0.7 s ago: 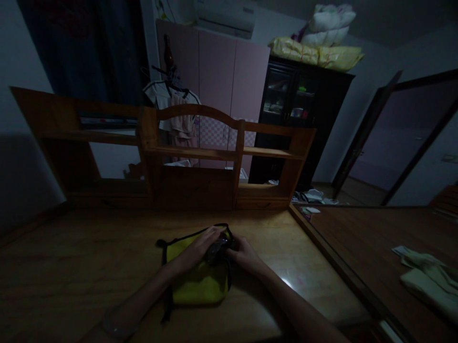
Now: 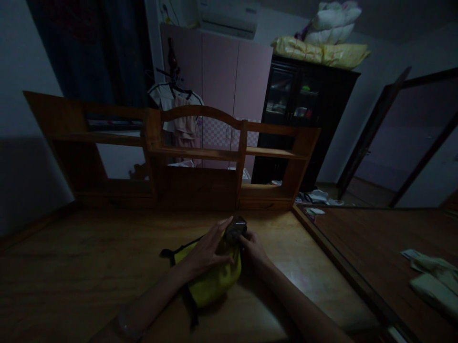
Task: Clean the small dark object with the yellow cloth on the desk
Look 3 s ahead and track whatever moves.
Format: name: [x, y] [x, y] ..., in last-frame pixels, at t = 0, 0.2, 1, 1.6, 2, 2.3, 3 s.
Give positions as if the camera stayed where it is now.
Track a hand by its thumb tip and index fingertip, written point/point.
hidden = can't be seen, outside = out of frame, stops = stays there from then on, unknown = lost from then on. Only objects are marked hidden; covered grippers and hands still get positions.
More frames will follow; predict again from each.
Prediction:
yellow cloth with black trim: [210, 274] hidden hidden [206, 287] stops
small dark glossy object: [233, 234] [230, 235] [220, 232] [219, 237] [220, 239] [220, 242] [224, 246]
left hand: [233, 261]/[230, 220] [231, 254]/[230, 221] [224, 241]/[220, 218] [224, 247]/[221, 221] [224, 250]/[221, 224] [225, 255]/[223, 226] [231, 266]/[226, 231]

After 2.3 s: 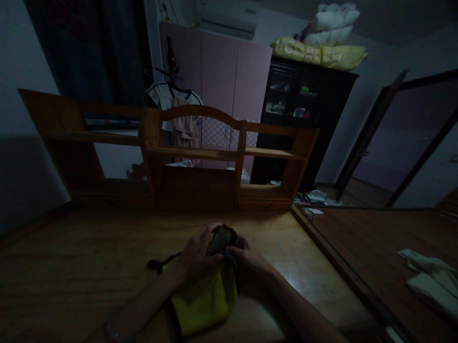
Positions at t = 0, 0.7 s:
left hand: [224, 255]/[221, 226] [229, 266]/[225, 231]

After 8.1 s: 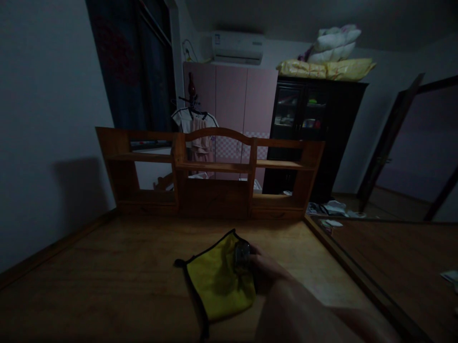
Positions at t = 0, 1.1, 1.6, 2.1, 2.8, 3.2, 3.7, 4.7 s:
yellow cloth with black trim: hidden [220, 268] [226, 270] [227, 267] [228, 271] [229, 271] [230, 271] [231, 266]
small dark glossy object: hidden [234, 260] [245, 242] [247, 240] [245, 241] [247, 245] [245, 243] [236, 235]

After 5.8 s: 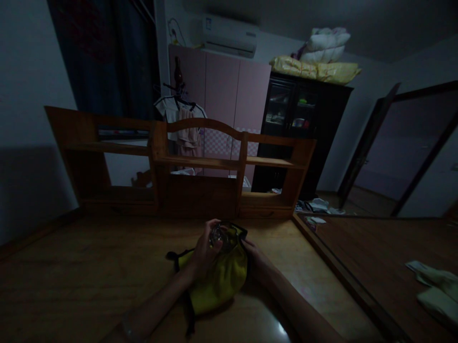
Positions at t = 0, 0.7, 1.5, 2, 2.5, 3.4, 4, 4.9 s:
small dark glossy object: [218, 238] [218, 239] [227, 246] [225, 242] [224, 240] [225, 240] [227, 244] [229, 246]
left hand: [222, 238]/[220, 224] [222, 239]/[220, 224] [234, 262]/[231, 232] [232, 250]/[230, 230] [230, 246]/[229, 227] [233, 247]/[231, 227] [236, 259]/[231, 228] [235, 265]/[233, 230]
right hand: [239, 240]/[232, 235] [239, 240]/[232, 236] [234, 251]/[231, 240] [235, 251]/[232, 243] [238, 251]/[234, 243] [237, 241]/[232, 235] [238, 243]/[231, 238] [242, 240]/[237, 234]

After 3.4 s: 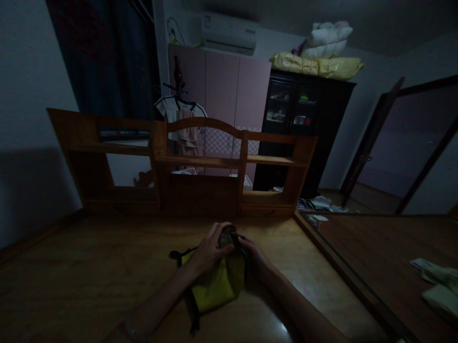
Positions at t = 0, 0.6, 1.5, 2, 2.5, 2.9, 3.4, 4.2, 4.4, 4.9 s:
yellow cloth with black trim: [215, 276] [215, 277] [218, 276] [219, 278] [220, 275] [223, 267] [224, 264] [223, 264] [221, 266] [219, 267]
small dark glossy object: [226, 238] [228, 242] [231, 244] [231, 246] [233, 245] [232, 242] [231, 244] [232, 245] [232, 244] [232, 251]
left hand: [234, 246]/[232, 226] [237, 258]/[232, 226] [237, 263]/[234, 229] [237, 264]/[235, 231] [238, 264]/[234, 228] [237, 258]/[232, 226] [237, 257]/[231, 226] [237, 258]/[234, 228] [236, 255]/[232, 227] [238, 260]/[236, 233]
right hand: [239, 239]/[233, 234] [239, 242]/[232, 236] [243, 238]/[238, 233] [242, 238]/[237, 235] [247, 234]/[242, 226] [251, 237]/[243, 234] [243, 242]/[243, 224] [240, 239]/[239, 231] [239, 241]/[238, 232] [239, 245]/[240, 238]

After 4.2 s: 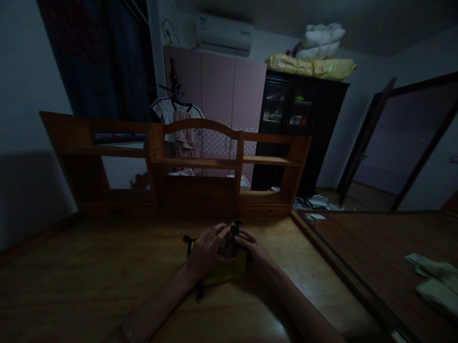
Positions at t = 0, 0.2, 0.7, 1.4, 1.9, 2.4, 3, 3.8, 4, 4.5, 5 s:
yellow cloth with black trim: [220, 264] [218, 265] [216, 266] [214, 269] [212, 272] [212, 273] [212, 273] [213, 271] [212, 272] [213, 269] [214, 268]
left hand: [234, 257]/[230, 228] [232, 255]/[229, 227] [234, 260]/[232, 232] [238, 265]/[238, 235] [237, 267]/[232, 234] [236, 270]/[233, 235] [236, 271]/[233, 238] [237, 265]/[234, 239] [236, 263]/[233, 239] [234, 256]/[231, 240] [233, 252]/[229, 238]
right hand: [237, 239]/[235, 231] [236, 241]/[234, 232] [235, 244]/[237, 238] [234, 245]/[231, 241] [234, 244]/[229, 247] [231, 248]/[229, 243] [236, 248]/[232, 235] [239, 248]/[234, 242] [240, 248]/[234, 241] [241, 247]/[233, 245] [241, 246]/[234, 246]

